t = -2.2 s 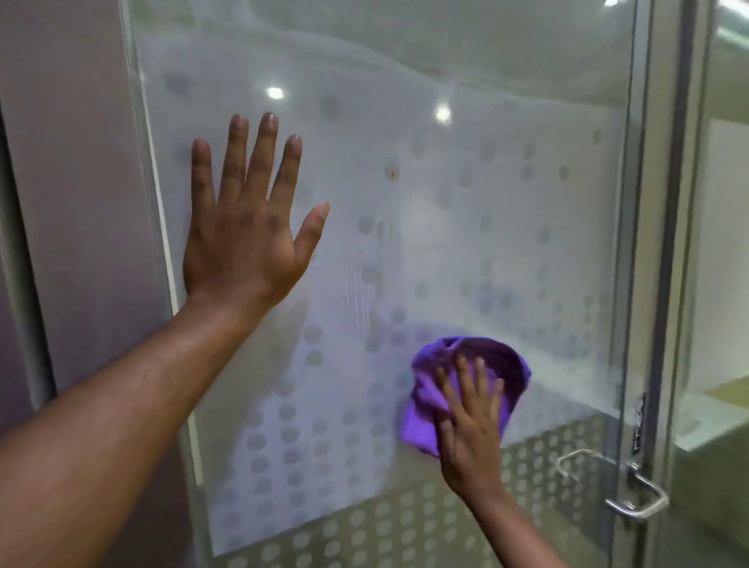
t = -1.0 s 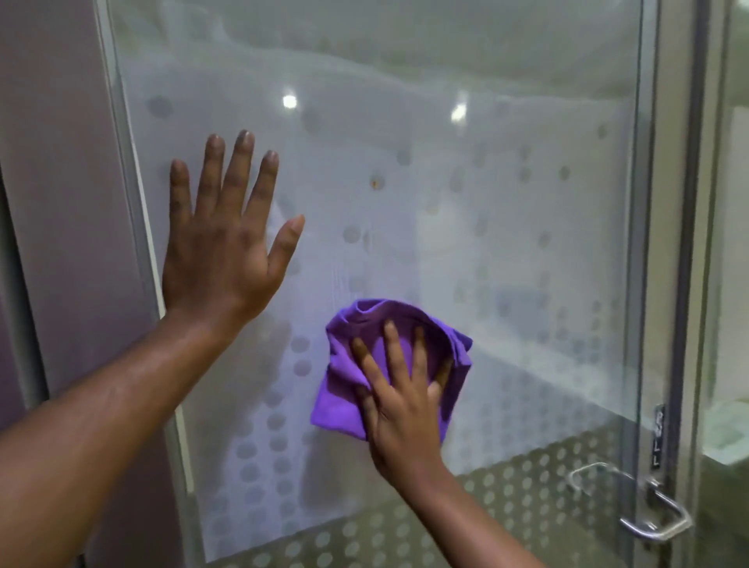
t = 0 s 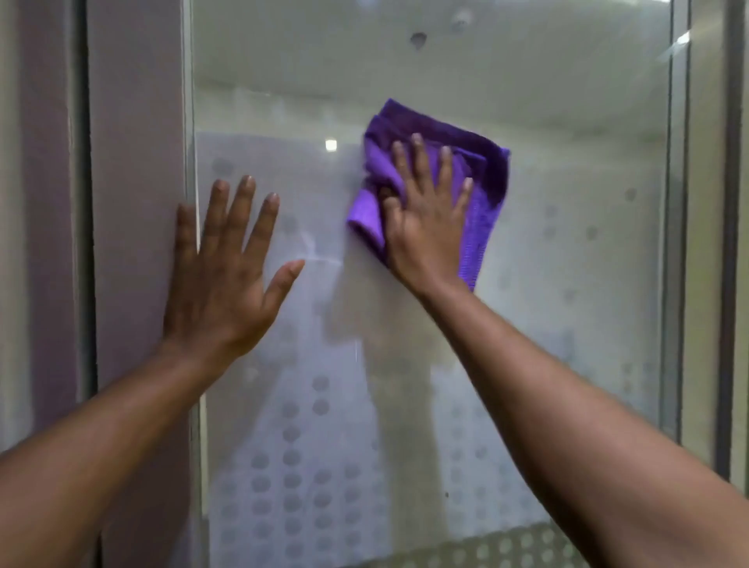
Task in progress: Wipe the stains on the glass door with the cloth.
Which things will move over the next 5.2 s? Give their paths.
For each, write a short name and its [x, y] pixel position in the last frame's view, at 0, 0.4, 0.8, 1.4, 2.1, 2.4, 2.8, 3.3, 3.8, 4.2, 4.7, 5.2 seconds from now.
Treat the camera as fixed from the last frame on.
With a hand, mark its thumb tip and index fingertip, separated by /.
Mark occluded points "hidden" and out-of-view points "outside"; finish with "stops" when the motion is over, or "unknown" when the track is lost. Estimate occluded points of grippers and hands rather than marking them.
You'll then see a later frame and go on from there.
purple cloth: [435, 187] [474, 226] [353, 300] [448, 400] [329, 525] [447, 517] [501, 409] [448, 226] [313, 179] [286, 187] [280, 276] [270, 191]
left hand: [293, 259]/[266, 194] [276, 278]/[248, 211] [281, 300]/[259, 233] [285, 375]/[260, 305] [296, 409]/[293, 333] [296, 405]/[291, 330] [296, 397]/[284, 319] [220, 306]/[172, 230] [225, 311]/[172, 236] [228, 316]/[177, 235] stops
right hand: [389, 192]/[401, 147] [441, 238]/[446, 189] [325, 321]/[318, 274] [412, 403]/[430, 356] [290, 549]/[298, 487] [416, 495]/[464, 476] [471, 393]/[505, 369] [403, 222]/[439, 181] [262, 192]/[270, 137] [250, 209]/[240, 158] [240, 294]/[244, 236] [220, 199]/[232, 142]

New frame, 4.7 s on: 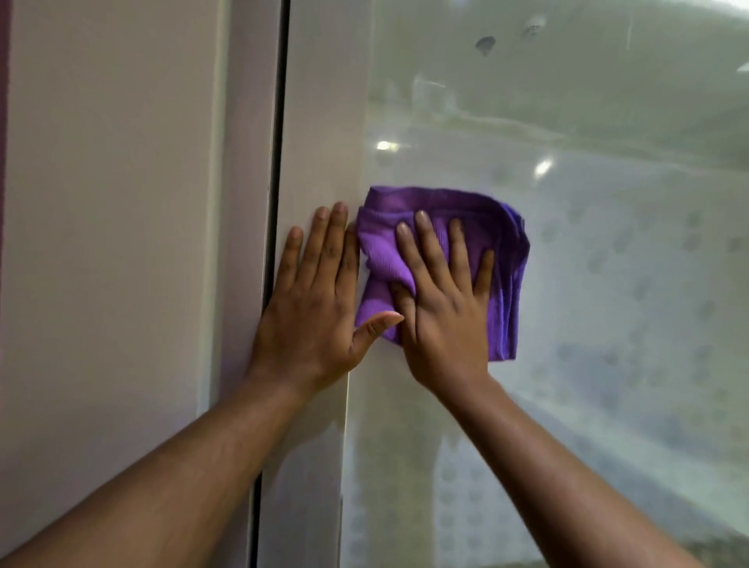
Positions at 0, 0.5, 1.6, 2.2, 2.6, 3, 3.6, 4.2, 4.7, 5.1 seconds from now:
purple cloth: [445, 267] [436, 183] [477, 304] [430, 412] [437, 511] [410, 502] [436, 254] [623, 208] [570, 288] [518, 398]
right hand: [401, 283]/[412, 226] [390, 188]/[404, 132] [431, 316]/[455, 258] [395, 436]/[391, 374] [393, 536]/[417, 461] [367, 514]/[381, 443] [389, 266]/[395, 210] [593, 200]/[627, 168] [536, 309]/[544, 252] [493, 421]/[493, 356]

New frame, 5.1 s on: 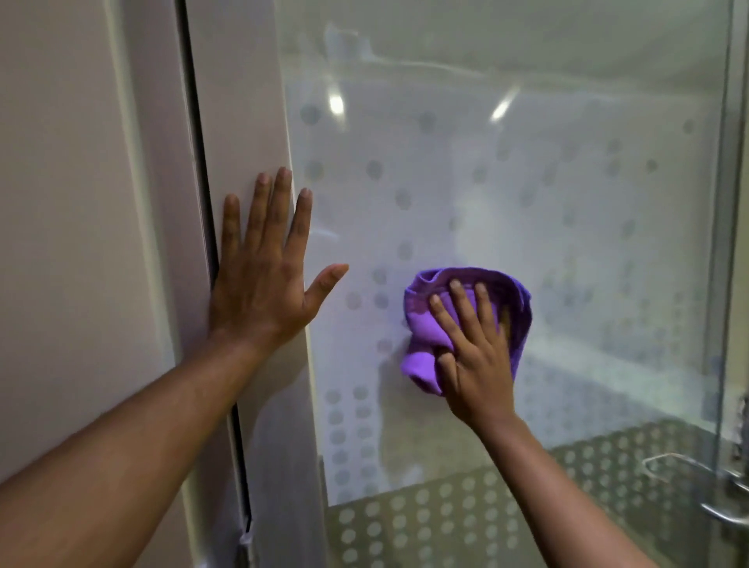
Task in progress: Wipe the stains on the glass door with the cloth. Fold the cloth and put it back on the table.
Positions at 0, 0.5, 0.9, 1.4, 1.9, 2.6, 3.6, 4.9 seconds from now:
purple cloth: [466, 328] [425, 444] [420, 499] outside outside outside outside outside
left hand: [340, 259]/[300, 188] [341, 258]/[299, 185] [339, 256]/[306, 184] [549, 500]/[558, 507] outside outside outside outside
right hand: [446, 352]/[441, 295] [389, 438]/[426, 398] [435, 472]/[417, 454] outside outside outside outside outside

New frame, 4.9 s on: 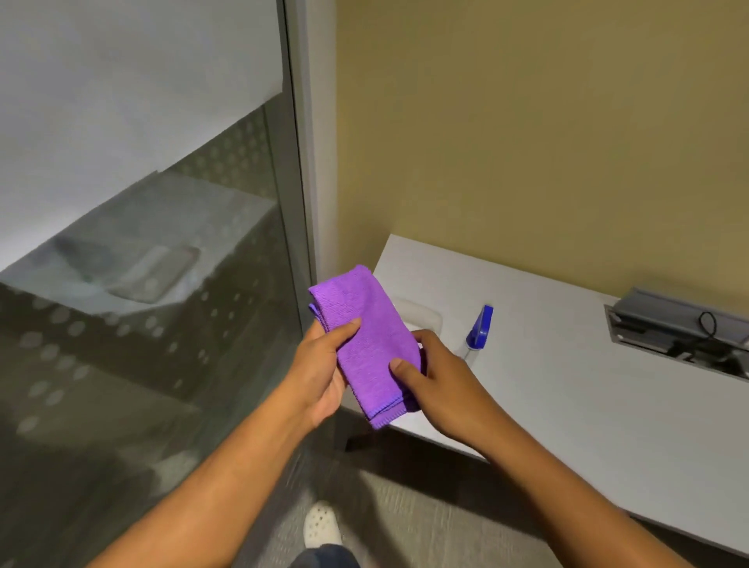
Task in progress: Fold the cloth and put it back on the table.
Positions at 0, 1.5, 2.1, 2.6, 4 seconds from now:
purple cloth: [366, 343] [406, 311] stops
spray bottle with blue nozzle: [472, 345] [472, 345] [472, 345] [472, 345] [408, 333]
left hand: [359, 321]/[359, 302] [393, 312]/[383, 313] [385, 320]/[377, 305] [370, 335]/[356, 319] [363, 351]/[356, 349]
right hand: [390, 354]/[397, 338] [417, 310]/[411, 309] [424, 306]/[419, 302] [468, 368]/[441, 336] [401, 340]/[404, 335]

